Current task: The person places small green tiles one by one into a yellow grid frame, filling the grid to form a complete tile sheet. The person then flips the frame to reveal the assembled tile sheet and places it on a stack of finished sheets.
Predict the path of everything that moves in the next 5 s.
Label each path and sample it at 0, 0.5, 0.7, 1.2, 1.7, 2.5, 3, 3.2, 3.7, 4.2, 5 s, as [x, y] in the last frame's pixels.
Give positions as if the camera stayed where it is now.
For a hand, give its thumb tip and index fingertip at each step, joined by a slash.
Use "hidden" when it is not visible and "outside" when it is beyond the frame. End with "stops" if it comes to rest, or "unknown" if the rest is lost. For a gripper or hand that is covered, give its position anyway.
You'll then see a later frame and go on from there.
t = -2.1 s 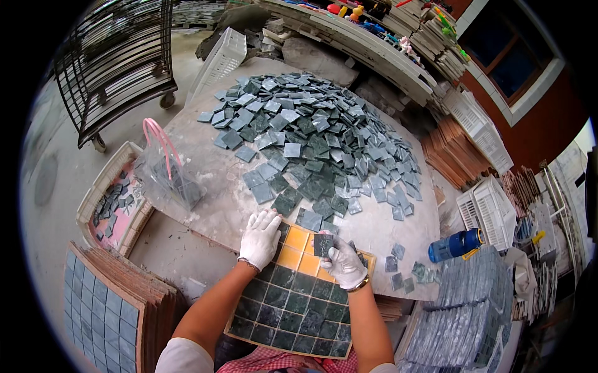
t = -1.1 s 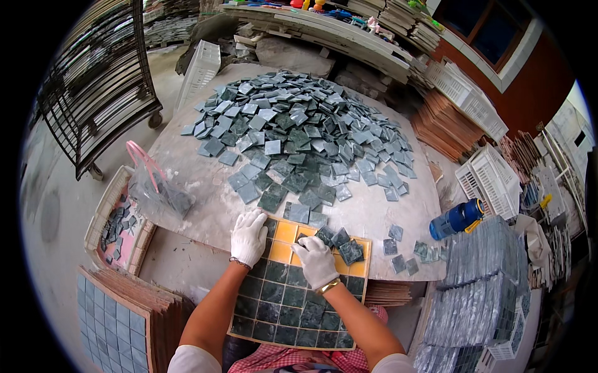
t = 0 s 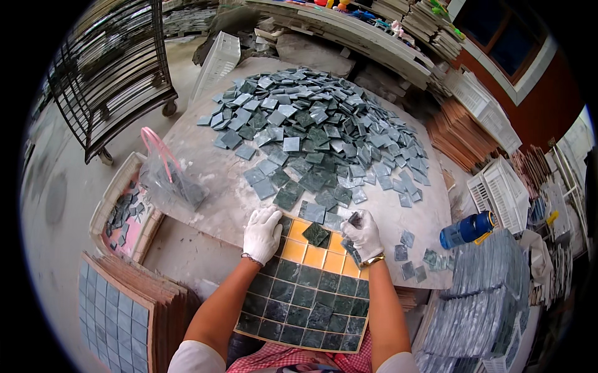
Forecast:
green square tile: [316, 234] [305, 239] [296, 246] stops
green square tile: [353, 220] [338, 224] [332, 226] [317, 230] [305, 227] [302, 229] stops
green square tile: hidden hidden hidden hidden hidden [361, 258] [362, 257] [355, 259] [318, 259] [311, 256] hidden
left hand: [278, 225]/[280, 214] [278, 226]/[279, 213] [279, 226]/[280, 213] [287, 244]/[287, 222] [300, 284]/[298, 261] [303, 244]/[304, 223] [295, 283]/[305, 266] [273, 293]/[278, 274] [276, 298]/[281, 279] [278, 295]/[282, 276] [309, 279]/[311, 258]
right hand: [341, 221]/[346, 215] [312, 237]/[308, 226] [302, 239]/[301, 230] [313, 241]/[328, 222] [305, 237]/[311, 214] [361, 261]/[367, 251] [353, 265]/[369, 248] [345, 271]/[360, 250] [315, 273]/[321, 246] [304, 270]/[303, 256] [344, 240]/[347, 232]

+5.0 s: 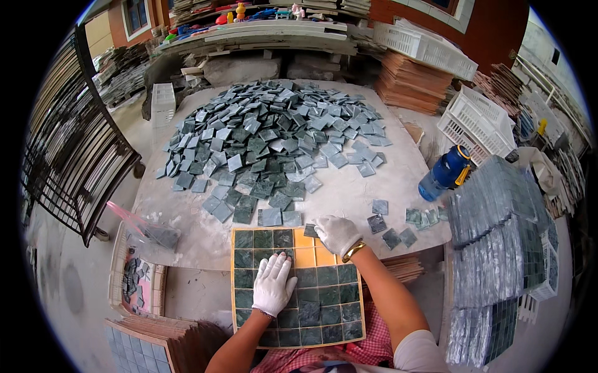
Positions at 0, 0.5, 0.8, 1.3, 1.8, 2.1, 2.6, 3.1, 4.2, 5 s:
green square tile: [311, 230] [305, 256] stops
green square tile: [339, 240] [339, 240] [335, 241] [333, 243] [325, 253] [330, 252] [327, 257] stops
left hand: [294, 279]/[288, 260] [293, 277]/[291, 258] [302, 280]/[301, 261] unknown
right hand: [315, 231]/[316, 223] [309, 254]/[305, 246] [338, 244]/[341, 221] [337, 240]/[333, 230] [345, 246]/[339, 227] [345, 241]/[331, 225] [339, 242]/[336, 225] [374, 287]/[375, 279] [373, 311]/[374, 306] [374, 225]/[374, 219]

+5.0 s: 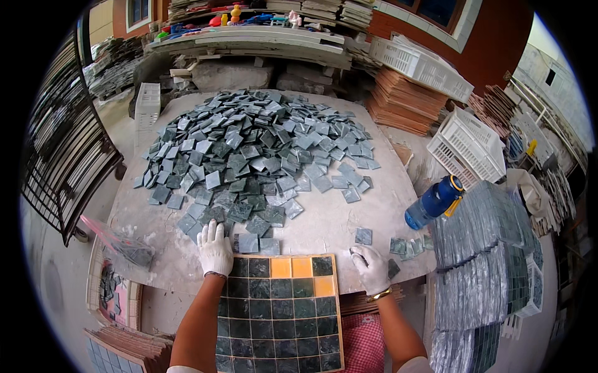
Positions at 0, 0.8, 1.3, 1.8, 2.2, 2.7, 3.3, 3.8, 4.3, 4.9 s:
green square tile: [356, 256] [293, 251] [281, 270] stops
green square tile: hidden hidden hidden hidden [255, 186] [279, 235] [303, 268] stops
green square tile: hidden hidden hidden hidden hidden hidden hidden hidden [237, 212] [324, 281]
right hand: [355, 255]/[354, 249] [297, 264]/[295, 237] [282, 264]/[278, 247] [268, 204]/[271, 187] [265, 195]/[258, 179] [297, 244]/[287, 221] [318, 279]/[311, 258] [270, 217]/[269, 201] [247, 219]/[242, 200] [332, 292]/[327, 266]

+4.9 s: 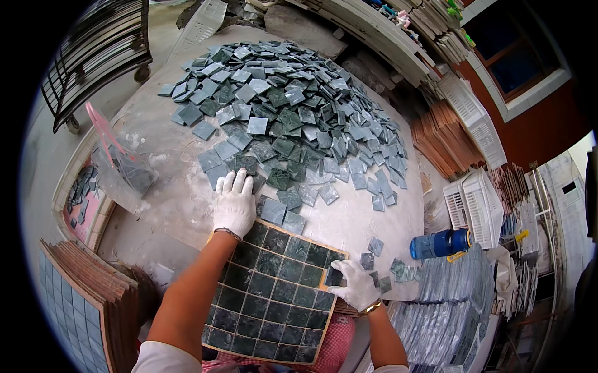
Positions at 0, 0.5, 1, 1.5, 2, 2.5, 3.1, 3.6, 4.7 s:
yellow grid frame: [273, 292] [273, 292] [268, 292] [263, 287] [258, 283] [263, 289] [262, 285] [261, 287] [261, 291]
left hand: [251, 196]/[249, 178] [245, 192]/[242, 175] [318, 290]/[320, 254] [332, 313]/[343, 291] [280, 247]/[280, 218] [293, 239]/[284, 204] [244, 181]/[231, 152] [314, 281]/[312, 246] [302, 346]/[305, 316]
right hand: [330, 288]/[335, 262] [323, 285]/[330, 267] [310, 345]/[316, 337] [289, 339]/[291, 323] [279, 339]/[293, 322] [301, 334]/[288, 321] [313, 329]/[297, 320] [319, 327]/[297, 316] [324, 331]/[292, 318]

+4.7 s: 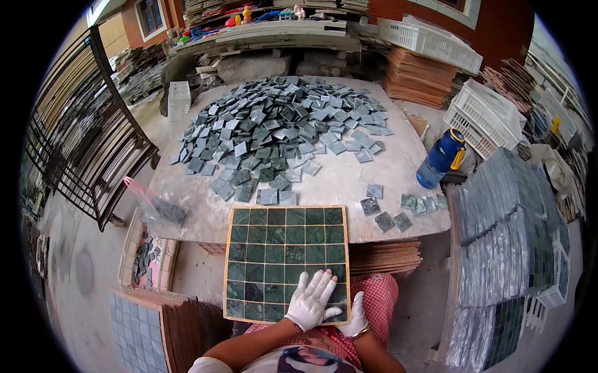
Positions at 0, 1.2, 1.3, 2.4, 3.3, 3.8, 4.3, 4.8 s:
green square tile: hidden [314, 295] [314, 295] [314, 295] [318, 297] [317, 318] [316, 312] [318, 312]
left hand: [341, 310]/[333, 277] [264, 291]/[246, 265] [279, 295]/[263, 266] [312, 330]/[312, 303] [301, 316]/[295, 289] [315, 327]/[316, 305] [310, 314]/[320, 310] [307, 317]/[309, 298]
right hand: [364, 292]/[332, 289] [368, 291]/[330, 287] [368, 291]/[330, 286] [353, 296]/[354, 287] [325, 303]/[325, 290] [332, 319]/[331, 309] [326, 321]/[329, 301] [328, 315]/[332, 297]

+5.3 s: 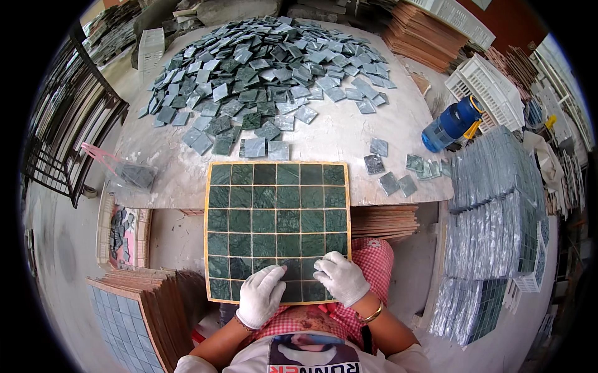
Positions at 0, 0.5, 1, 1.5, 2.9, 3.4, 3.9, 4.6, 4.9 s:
yellow grid frame: [278, 232] [278, 229] [278, 228] [278, 227] [293, 227] [291, 229] [301, 227] [288, 228] [279, 229]
brown grid board: [192, 213] [192, 213] [192, 213] [192, 213] [192, 213] [192, 213] [185, 212] [202, 235] [169, 250]
left hand: [281, 284]/[284, 268] [334, 305]/[332, 264] [306, 298]/[307, 265] [315, 311]/[316, 275] [218, 237]/[207, 226] [214, 228]/[208, 222] [224, 197]/[217, 188] [201, 237]/[204, 237] [161, 243]/[164, 243]
right hand: [320, 272]/[322, 263] [361, 265]/[329, 260] [374, 268]/[334, 257] [376, 266]/[338, 257] [391, 257]/[365, 252] [385, 261]/[356, 258] [382, 264]/[362, 258] [377, 261]/[352, 258] [369, 264]/[345, 257]

